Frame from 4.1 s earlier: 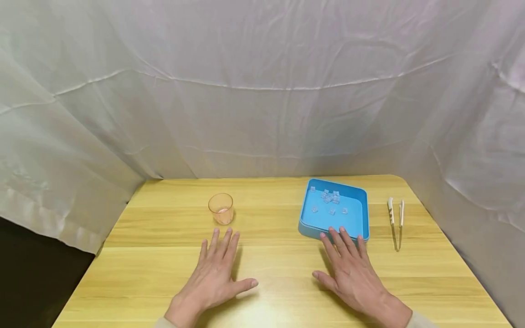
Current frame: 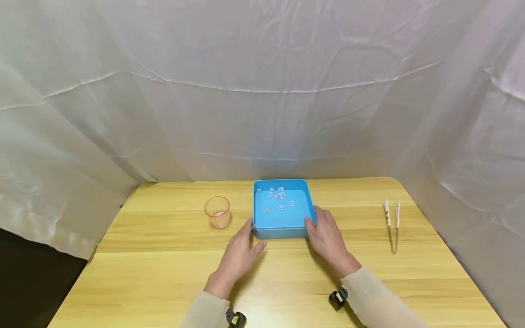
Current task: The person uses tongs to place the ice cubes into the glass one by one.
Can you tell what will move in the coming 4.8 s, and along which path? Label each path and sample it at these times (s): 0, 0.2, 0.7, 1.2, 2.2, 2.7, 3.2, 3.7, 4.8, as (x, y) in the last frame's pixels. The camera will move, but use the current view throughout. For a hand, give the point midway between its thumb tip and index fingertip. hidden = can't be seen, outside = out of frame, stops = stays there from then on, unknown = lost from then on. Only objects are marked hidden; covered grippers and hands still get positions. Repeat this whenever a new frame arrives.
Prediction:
amber translucent glass: (218, 211) (218, 211) (218, 211) (218, 211) (218, 211) (219, 212) (220, 215) (220, 217) (226, 230)
left hand: (260, 228) (258, 229) (257, 230) (233, 226) (219, 208) (221, 210) (221, 213) (221, 215) (229, 227)
right hand: (313, 212) (314, 212) (316, 213) (329, 218) (339, 225) (342, 225) (361, 225) (386, 234) (396, 234)

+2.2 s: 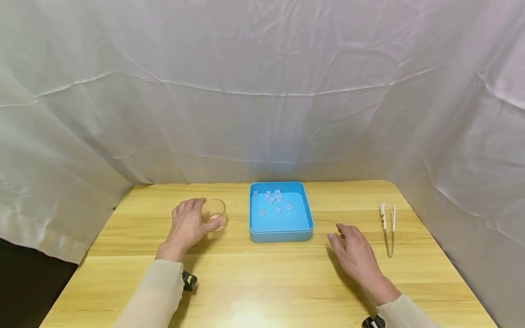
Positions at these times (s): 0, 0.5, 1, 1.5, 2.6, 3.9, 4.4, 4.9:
amber translucent glass: (214, 214) (215, 215) (215, 218) (216, 220) (222, 234) (249, 253) (266, 260) (269, 260)
left hand: (215, 210) (217, 213) (217, 216) (217, 218) (224, 231) (252, 252) (268, 259) (272, 259)
right hand: (335, 228) (339, 228) (358, 228) (382, 237) (393, 238) stops

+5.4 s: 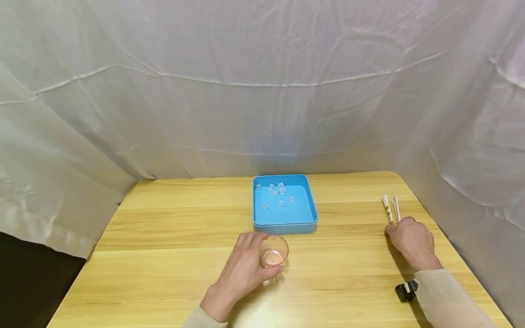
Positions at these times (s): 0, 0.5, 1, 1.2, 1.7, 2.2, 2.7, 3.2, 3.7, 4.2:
white-tipped metal tongs: (394, 216) (392, 215) (394, 212) (392, 212) (392, 211) (386, 205) (352, 193) (320, 197) (306, 202) (303, 202)
right hand: (398, 230) (400, 229) (405, 221) (404, 220) (402, 222) (395, 215) (360, 200) (330, 203) (317, 208) (314, 209)

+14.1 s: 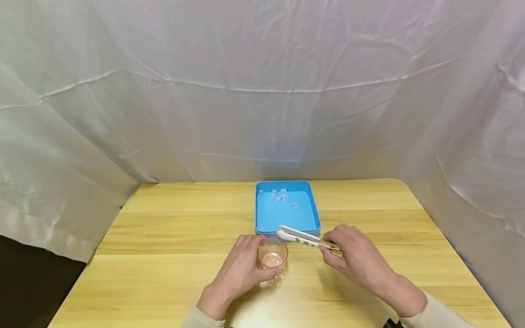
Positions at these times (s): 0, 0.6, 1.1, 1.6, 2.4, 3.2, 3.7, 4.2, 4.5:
white-tipped metal tongs: (309, 240) (304, 254) (304, 254) (304, 254) (304, 254) (309, 234) (314, 212) stops
clear ice cube: (281, 231) (275, 245) (275, 246) (271, 261) hidden hidden hidden hidden hidden
right hand: (324, 246) (319, 259) (319, 260) (318, 260) (317, 260) (323, 240) (327, 220) (325, 220) (322, 219)

